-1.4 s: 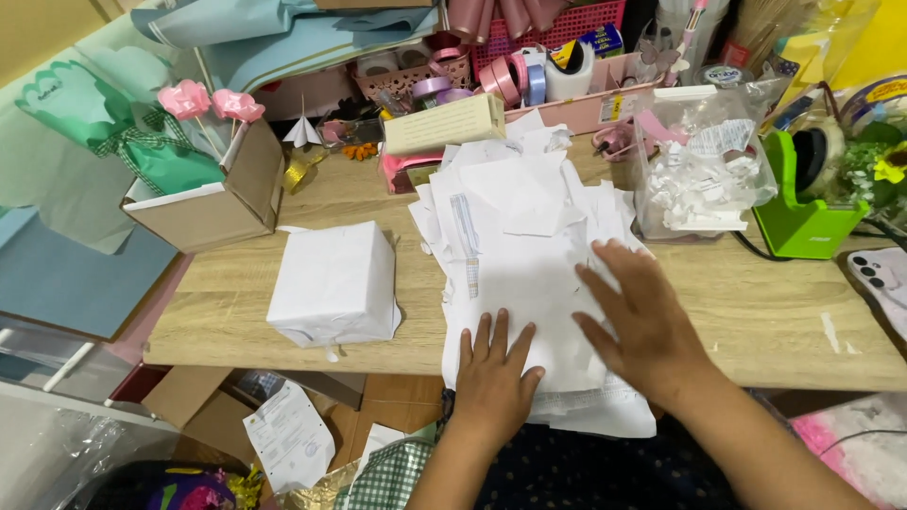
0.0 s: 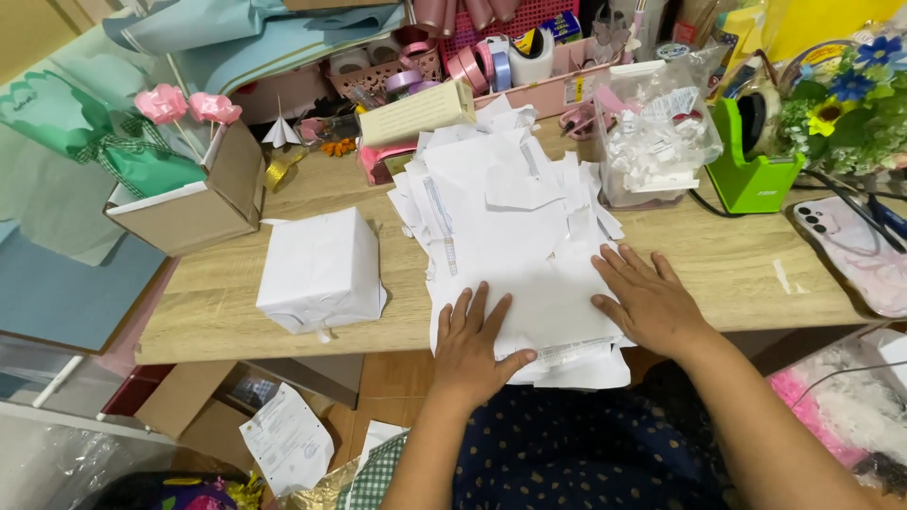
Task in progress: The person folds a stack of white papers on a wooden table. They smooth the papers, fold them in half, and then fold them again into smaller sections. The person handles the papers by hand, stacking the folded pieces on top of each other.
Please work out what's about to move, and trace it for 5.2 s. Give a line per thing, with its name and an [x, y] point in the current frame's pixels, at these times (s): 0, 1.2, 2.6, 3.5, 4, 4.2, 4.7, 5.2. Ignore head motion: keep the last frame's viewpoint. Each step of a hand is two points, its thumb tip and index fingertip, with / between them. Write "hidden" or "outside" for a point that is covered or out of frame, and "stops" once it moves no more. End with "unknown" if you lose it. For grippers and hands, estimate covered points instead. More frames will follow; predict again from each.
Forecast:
left hand: [540, 348]/[507, 301] [483, 304]/[467, 272] [538, 343]/[550, 320] [559, 320]/[572, 307] [557, 316]/[570, 309] [557, 318]/[568, 310] [552, 318]/[564, 314] [548, 321]/[564, 317]
right hand: [592, 297]/[597, 265] [592, 296]/[598, 263] [656, 284]/[656, 262] [584, 335]/[579, 322] [585, 324]/[576, 307] [584, 322]/[576, 305] [597, 315]/[574, 308] [602, 320]/[569, 309]

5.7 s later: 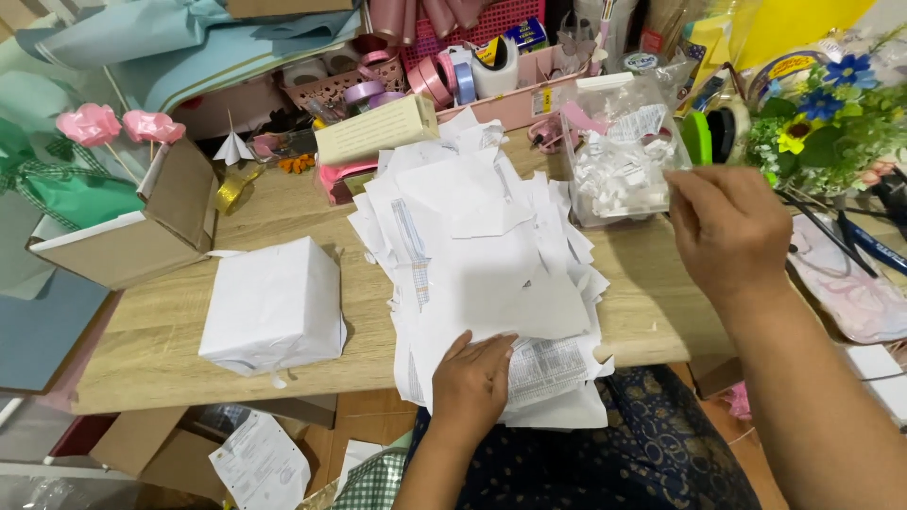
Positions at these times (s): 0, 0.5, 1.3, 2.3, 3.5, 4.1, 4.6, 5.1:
left hand: [505, 354]/[514, 337] [501, 348]/[509, 345] [549, 400]/[523, 326] [487, 354]/[504, 318] [554, 367]/[518, 280] [420, 314]/[386, 290] [444, 322]/[396, 285] [430, 325]/[378, 298]
right hand: [670, 177]/[675, 174] [661, 191]/[648, 153] [585, 381]/[585, 351] [566, 375]/[570, 340] [572, 346]/[525, 290] [595, 292]/[610, 244] [560, 314]/[610, 232] [568, 312]/[602, 233]

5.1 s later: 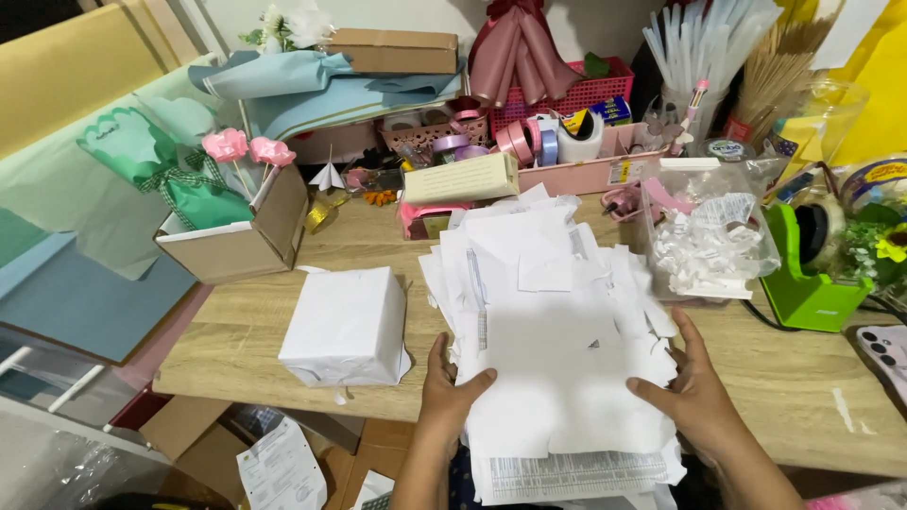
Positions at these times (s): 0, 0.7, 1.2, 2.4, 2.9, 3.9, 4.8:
stack of torn white papers: [553, 343] [568, 337] [592, 319] [578, 324] [577, 325] [570, 332] [565, 325]
left hand: [492, 370]/[442, 334] [474, 368]/[428, 333] [433, 397]/[420, 358] [464, 438]/[467, 443] [456, 444]/[456, 447] [442, 430]/[443, 442] [428, 420]/[432, 433]
right hand: [633, 382]/[675, 308] [635, 377]/[636, 340] [668, 323]/[664, 292] [656, 355]/[668, 311] [654, 358]/[684, 301] [466, 450]/[461, 433] [477, 428]/[467, 429]

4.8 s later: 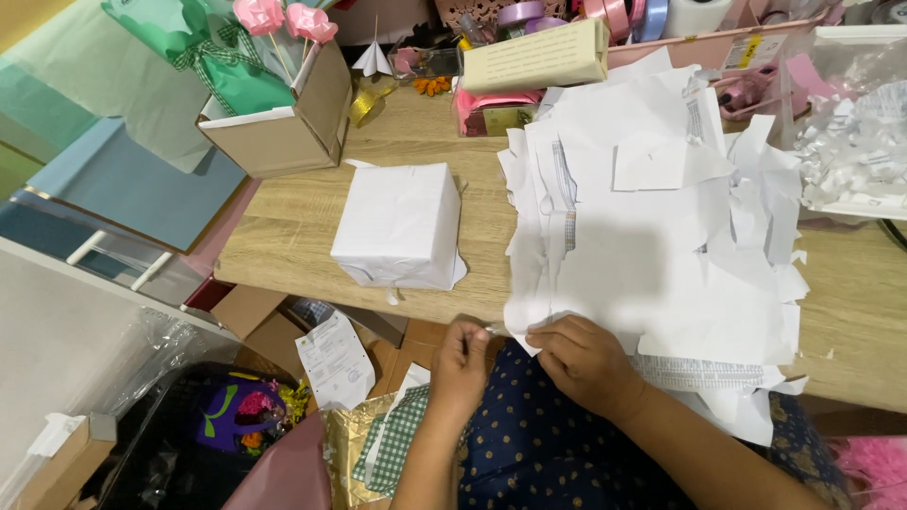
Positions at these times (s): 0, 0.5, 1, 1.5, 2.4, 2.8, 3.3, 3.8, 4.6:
left hand: [485, 330]/[487, 342] [499, 347]/[514, 343] [661, 366]/[675, 358] [666, 365]/[671, 314] [616, 352]/[625, 319] [668, 377]/[659, 320] [611, 364]/[654, 317] [630, 348]/[645, 312] [783, 357]/[791, 325]
right hand: [540, 343]/[529, 342] [546, 372]/[552, 297] [702, 355]/[703, 355] outside outside outside [872, 365]/[884, 353] [785, 371]/[799, 355] [798, 362]/[794, 359]

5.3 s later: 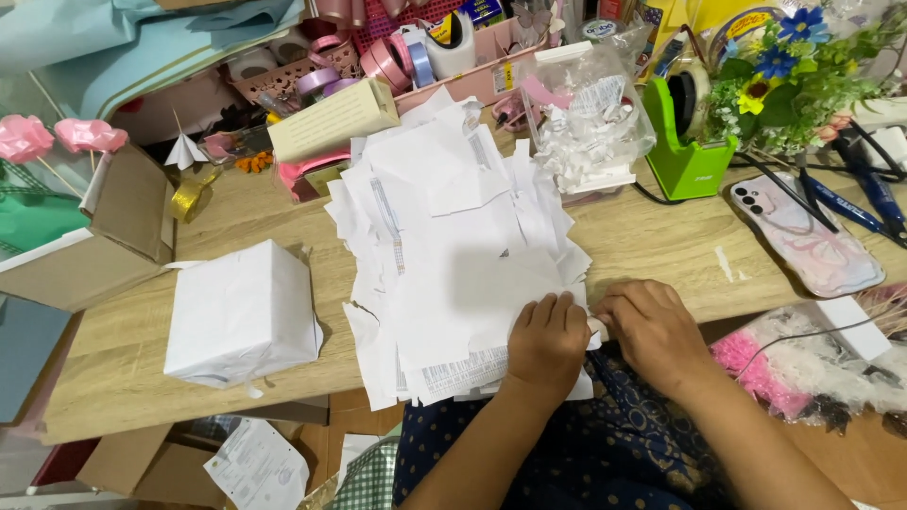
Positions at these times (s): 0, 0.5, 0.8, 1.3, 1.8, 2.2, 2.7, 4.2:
stack of torn white papers: [461, 252] [460, 251] [460, 249] [459, 251] [464, 251] [464, 256] [467, 256] [466, 277]
left hand: [573, 313]/[573, 317] [573, 314]/[572, 311] [581, 315]/[584, 296] [577, 313]/[579, 295] [580, 305]/[563, 284] [574, 326]/[565, 303] [487, 374]/[448, 320] [486, 284]/[444, 232]
right hand: [600, 312]/[603, 311] [607, 302]/[608, 304] [609, 300]/[606, 301] [612, 288]/[609, 291] [605, 284]/[604, 284] [641, 336]/[646, 316] [607, 352]/[625, 282] [473, 317]/[476, 265]

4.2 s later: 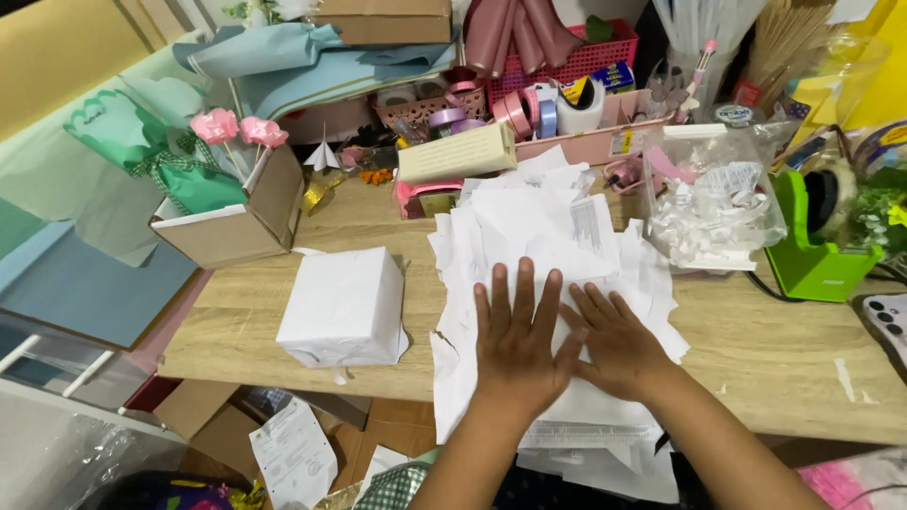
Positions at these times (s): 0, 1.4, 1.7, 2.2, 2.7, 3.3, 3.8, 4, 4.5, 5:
left hand: [583, 331]/[557, 273] [572, 320]/[547, 292] [571, 320]/[546, 294] [572, 320]/[547, 293] [574, 322]/[547, 293] [567, 323]/[544, 299] [567, 321]/[542, 299] [566, 322]/[543, 299] [398, 329]/[308, 302] [344, 344]/[291, 320]
right hand: [550, 359]/[560, 310] [549, 355]/[562, 307] [549, 355]/[561, 307] [552, 355]/[564, 308] [553, 358]/[564, 309] [554, 268]/[545, 259] [609, 224]/[605, 195] [577, 246]/[576, 243] [581, 250]/[568, 243] [593, 247]/[580, 234]

